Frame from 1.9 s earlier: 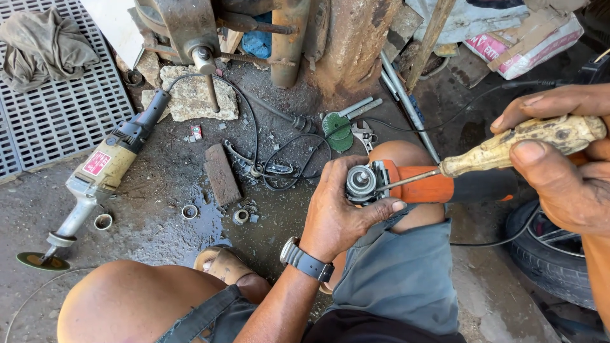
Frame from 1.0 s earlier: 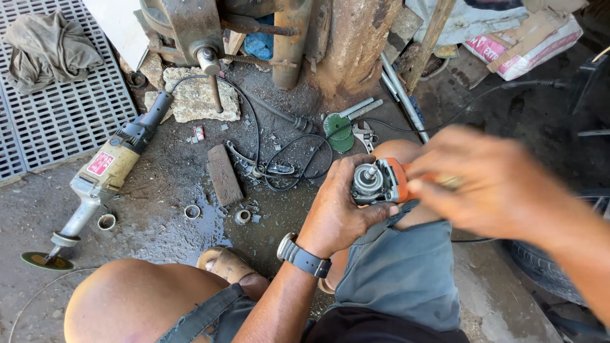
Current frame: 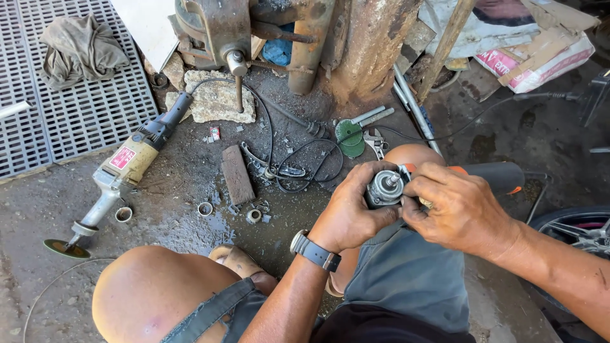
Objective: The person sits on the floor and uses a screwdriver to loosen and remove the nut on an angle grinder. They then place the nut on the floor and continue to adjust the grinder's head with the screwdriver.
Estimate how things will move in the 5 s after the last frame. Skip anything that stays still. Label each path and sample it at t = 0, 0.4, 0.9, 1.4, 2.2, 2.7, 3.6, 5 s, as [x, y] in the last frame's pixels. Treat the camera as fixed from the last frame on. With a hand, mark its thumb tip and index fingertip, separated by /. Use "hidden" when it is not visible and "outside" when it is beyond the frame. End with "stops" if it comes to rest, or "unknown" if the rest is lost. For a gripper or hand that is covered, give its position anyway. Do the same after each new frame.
screwdriver with worn cream handle: [424, 202] [550, 158] [489, 142] [492, 145] [480, 144] [461, 132] [453, 142] [460, 133]
left hand: [399, 213]/[395, 171] [403, 207]/[389, 167] [408, 205]/[385, 166] [407, 203]/[384, 166] [407, 202]/[384, 166] [409, 205]/[384, 170] stops
right hand: [411, 194]/[410, 197] [600, 83]/[587, 96] [603, 59]/[572, 60] [606, 76]/[568, 77] [592, 79]/[550, 83] [483, 106]/[470, 70] [451, 129]/[438, 91] [460, 137]/[450, 65]

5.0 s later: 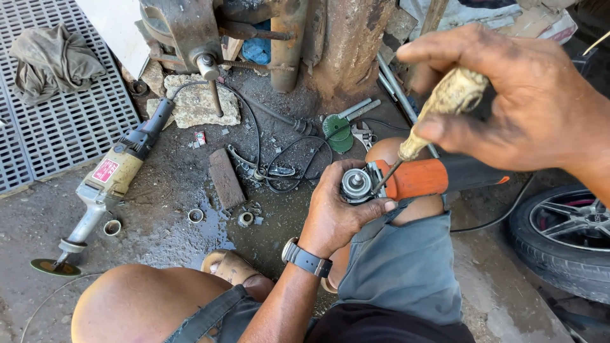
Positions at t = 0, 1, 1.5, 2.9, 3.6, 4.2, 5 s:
screwdriver with worn cream handle: [425, 129] [508, 75] hidden [405, 187] [409, 181] [412, 176] [408, 182]
left hand: [391, 205]/[365, 169] [386, 207]/[365, 166] [380, 205]/[365, 159] [386, 206]/[368, 157] [371, 195]/[350, 162] [362, 190]/[350, 191] [366, 188]/[350, 191]
right hand: [425, 133]/[409, 59] [443, 100]/[441, 91] [375, 187]/[387, 189] [378, 185]/[385, 187] [381, 180]/[387, 185] [393, 178]/[393, 179] [390, 182]/[394, 179]

